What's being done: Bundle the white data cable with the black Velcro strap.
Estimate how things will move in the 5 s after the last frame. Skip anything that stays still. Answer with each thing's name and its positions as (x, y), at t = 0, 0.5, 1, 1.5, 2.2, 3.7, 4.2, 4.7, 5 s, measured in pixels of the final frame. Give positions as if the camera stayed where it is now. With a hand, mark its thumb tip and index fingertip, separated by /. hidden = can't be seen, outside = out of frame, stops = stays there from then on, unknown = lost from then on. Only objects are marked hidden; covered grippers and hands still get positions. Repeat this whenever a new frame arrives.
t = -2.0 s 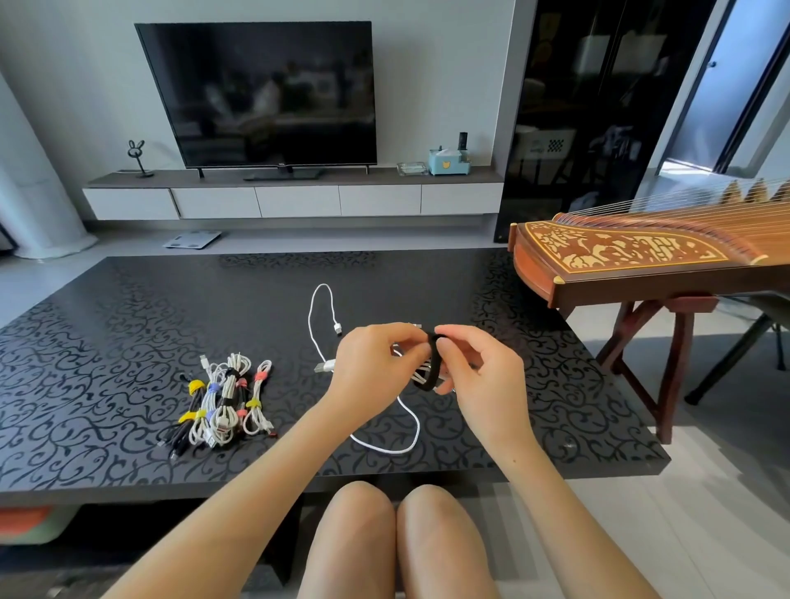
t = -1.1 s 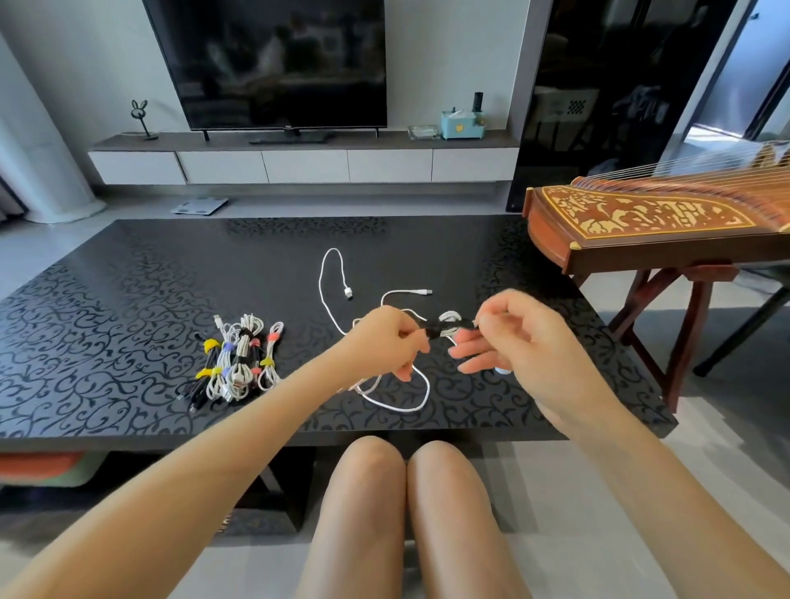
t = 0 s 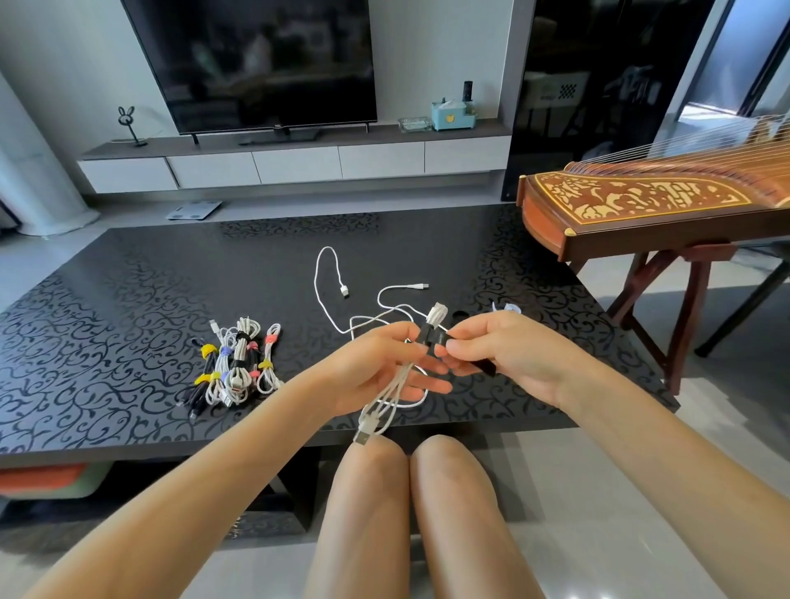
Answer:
white data cable, folded: (401, 374) (408, 371) (428, 345) (435, 333) (446, 339) (442, 363) (435, 373) (430, 391) (427, 410)
black Velcro strap: (437, 338) (440, 334) (442, 333) (449, 323) (473, 350) (460, 359) (461, 373) (460, 372) (469, 398)
left hand: (425, 353)/(422, 353) (425, 344)/(437, 364) (424, 339)/(432, 339) (433, 306)/(432, 324) (452, 322)/(439, 322) (456, 344)/(415, 337) (458, 373)/(438, 361) (447, 387)/(422, 375) (452, 387)/(420, 368)
right hand: (443, 348)/(432, 357) (445, 341)/(439, 358) (451, 341)/(453, 360) (453, 331)/(439, 344) (486, 354)/(461, 349) (470, 395)/(485, 411) (453, 337)/(445, 376) (441, 363)/(452, 373) (474, 390)/(468, 397)

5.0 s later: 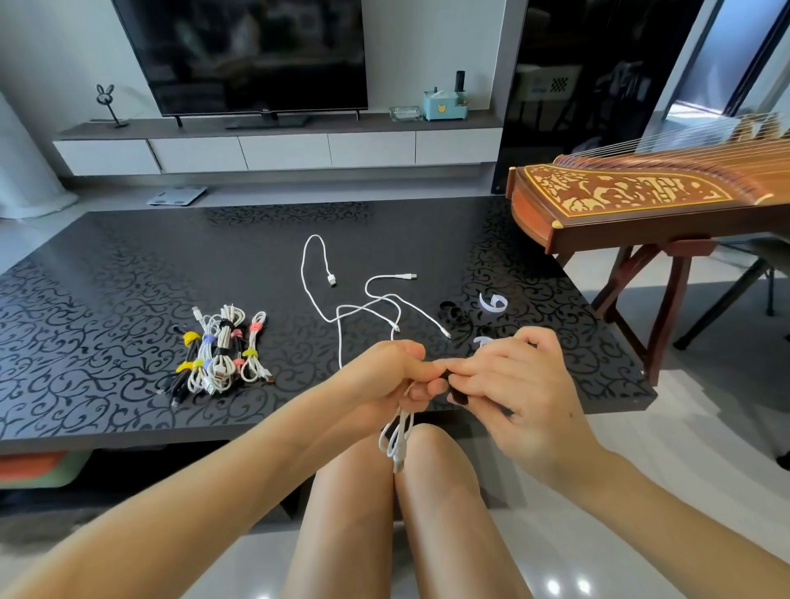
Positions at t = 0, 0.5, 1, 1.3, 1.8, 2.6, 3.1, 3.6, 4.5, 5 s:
white data cable, folded: (411, 398) (407, 326) (414, 368) (410, 379) (412, 378) (403, 337) (410, 325) (443, 298) (405, 305) (424, 350)
black Velcro strap: (453, 385) (436, 330) (442, 378) (432, 378) (445, 383) (408, 362) (408, 349) (439, 330) (392, 360) hidden
black Velcro strap: hidden hidden hidden hidden (483, 322) (483, 322) (492, 318) (470, 311) (449, 334) (454, 367)
left hand: (437, 375)/(405, 356) (422, 319)/(391, 313) (432, 369)/(402, 360) (420, 367)/(393, 346) (430, 347)/(418, 350) (408, 321)/(407, 322) (424, 318)/(420, 313) (466, 293)/(460, 299) (435, 294)/(426, 319) (417, 324)/(432, 366)
right hand: (458, 378)/(452, 384) (506, 332)/(488, 343) (418, 353)/(438, 374) (424, 352)/(463, 385) (437, 379)/(460, 394) (481, 345)/(473, 363) (504, 319)/(506, 319) (477, 307)/(469, 310) (443, 336)/(433, 348) (436, 358)/(441, 364)

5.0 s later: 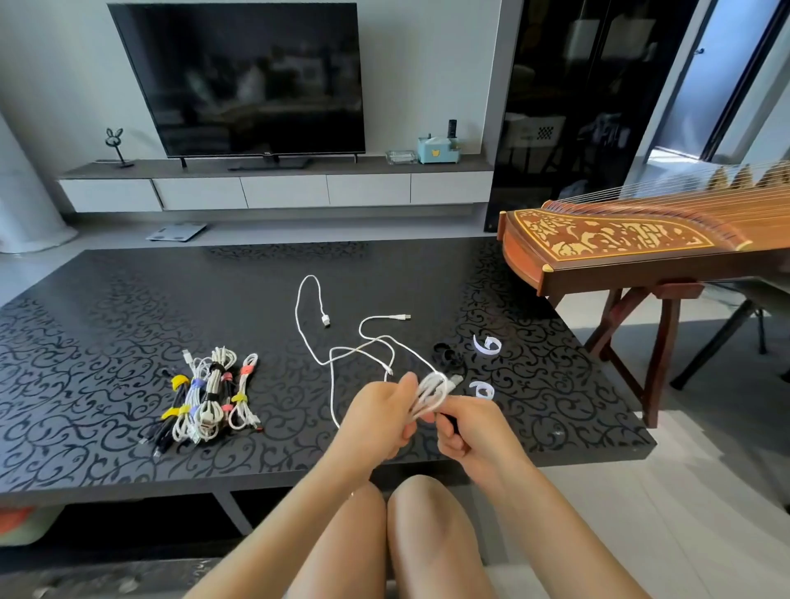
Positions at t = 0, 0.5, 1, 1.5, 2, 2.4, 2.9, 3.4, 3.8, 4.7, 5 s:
white data cable, folded: (416, 401) (414, 393) (422, 417) (434, 426) (433, 424) (423, 426) (417, 400) (431, 369) (430, 407) (395, 414) (397, 439)
black Velcro strap: hidden hidden hidden hidden hidden hidden hidden hidden hidden (365, 433) (369, 458)
black Velcro strap: (447, 420) (432, 406) (430, 394) (456, 412) (450, 410) (451, 411) (454, 379) (441, 377) (445, 408) (430, 400) (431, 417)
left hand: (409, 374)/(424, 419) (411, 358)/(414, 379) (429, 383)/(431, 387) (443, 398)/(453, 404) (440, 396)/(448, 400) (435, 412)/(445, 412) (434, 403)/(433, 403) (422, 357)/(419, 369) (432, 386)/(432, 399) (418, 393)/(422, 395) (431, 410)/(424, 439)
right hand: (428, 409)/(433, 416) (429, 394)/(415, 397) (424, 446)/(443, 449) (462, 393)/(450, 386) (452, 380)/(446, 378) (454, 389)/(445, 392) (475, 357)/(462, 367) (466, 375)/(457, 389) (447, 408)/(454, 431) (435, 414)/(433, 429) (437, 415)/(431, 426)

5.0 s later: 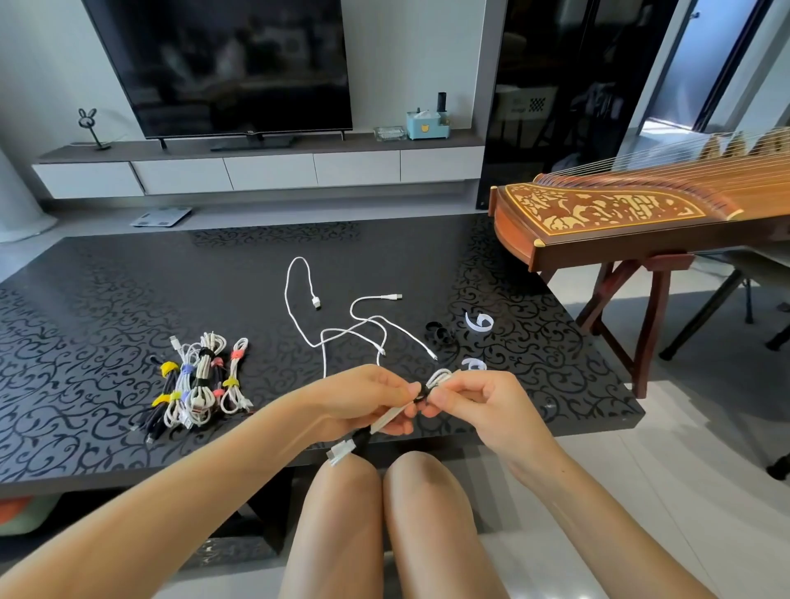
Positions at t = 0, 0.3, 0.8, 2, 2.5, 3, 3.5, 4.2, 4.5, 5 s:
white data cable, folded: (389, 416) (405, 372) (421, 439) (356, 379) (371, 449) (340, 433) (361, 423) (353, 473) (359, 464) (370, 450)
black Velcro strap: (422, 394) (426, 376) (440, 408) (420, 348) (435, 379) (433, 379) (431, 379) (436, 403) (426, 403) (423, 410)
left hand: (422, 387)/(416, 416) (409, 362)/(409, 378) (432, 413)/(431, 425) (412, 345)/(402, 352) (424, 395)/(417, 403) (411, 377)/(406, 393) (426, 376)/(412, 384) (425, 393)/(421, 390) (419, 406)/(413, 420) (411, 407)/(411, 418)
right hand: (428, 392)/(422, 402) (440, 376)/(424, 388) (421, 389)/(413, 345) (465, 360)/(445, 377) (402, 377)/(438, 390) (393, 358)/(441, 391) (455, 377)/(440, 372) (405, 382)/(427, 403) (399, 386)/(408, 393) (406, 405)/(406, 345)

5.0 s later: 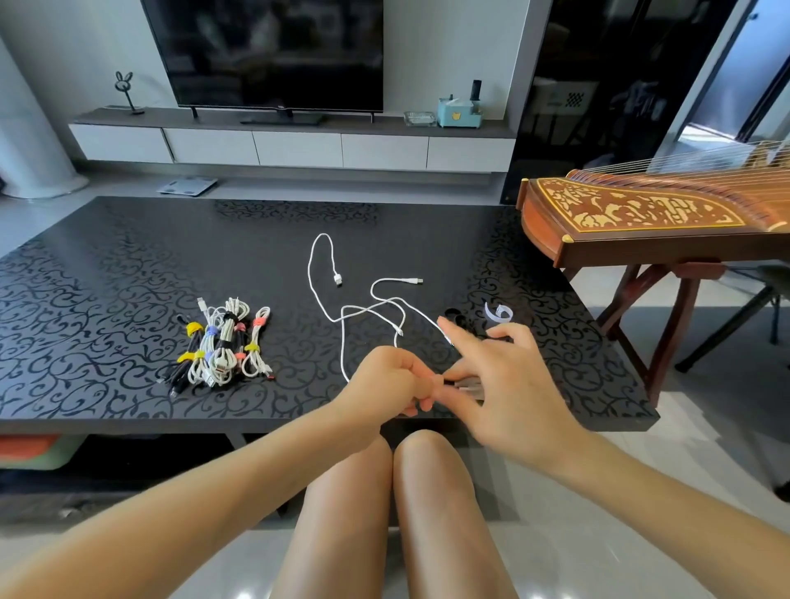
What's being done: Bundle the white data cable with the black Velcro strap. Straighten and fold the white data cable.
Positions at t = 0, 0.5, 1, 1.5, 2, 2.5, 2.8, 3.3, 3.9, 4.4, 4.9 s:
white data cable, folded: (438, 384) (422, 340) (321, 325) (261, 312) (288, 333) stops
black Velcro strap: hidden (411, 316) (316, 306) (265, 307) (291, 314) stops
black Velcro strap: (448, 384) (436, 364) (331, 357) (308, 349) (289, 342) stops
white data cable, thick: (374, 316) (374, 316) (374, 316) (374, 316) (346, 295) outside outside (428, 32) (395, 106) (354, 185) (275, 211)
left hand: (433, 383)/(433, 393) (337, 291)/(338, 313) (323, 325)/(340, 330) (261, 323)/(257, 325) (341, 354)/(363, 337) (358, 118)/(364, 144) (354, 68)/(357, 89) (332, 107)/(367, 133) (372, 137)/(415, 163) (255, 92)/(280, 122) (266, 41)/(284, 105)
right hand: (431, 378)/(435, 321) (432, 358)/(442, 345) (332, 356)/(333, 347) (358, 361)/(375, 361) (379, 351)/(382, 358) outside/(424, 9) outside (430, 143)/(409, 161) (370, 186)/(381, 231) (392, 278)/(380, 291) (363, 246)/(363, 266)

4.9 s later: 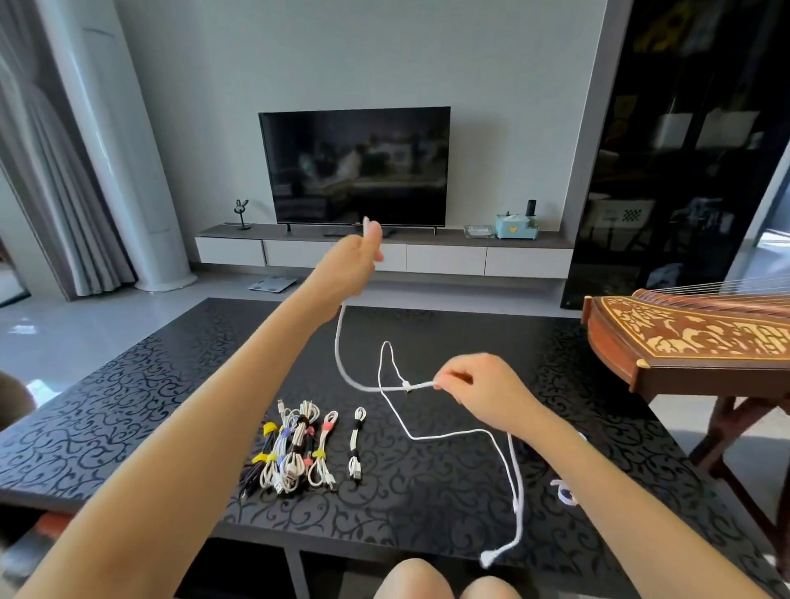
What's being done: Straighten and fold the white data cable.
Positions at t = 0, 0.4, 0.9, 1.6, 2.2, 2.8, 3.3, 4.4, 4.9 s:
white data cable, thick: (395, 388) (407, 350) (416, 351) (407, 362) (327, 354) (423, 417) (446, 438) (475, 472) (456, 419)
left hand: (375, 221)/(381, 261) (447, 300)/(446, 345) (422, 288)/(417, 339) (402, 281)/(418, 316) (305, 257)/(319, 290) (432, 295)/(460, 394) (473, 338)/(484, 410) (485, 465)/(470, 474) (471, 427)/(467, 429)
right hand: (438, 375)/(436, 393) (421, 296)/(428, 312) (452, 317)/(453, 322) (416, 331)/(415, 371) (478, 457)/(460, 463) (443, 362)/(461, 368) (468, 333)/(477, 348) (504, 460)/(491, 469) (523, 442)/(531, 454)

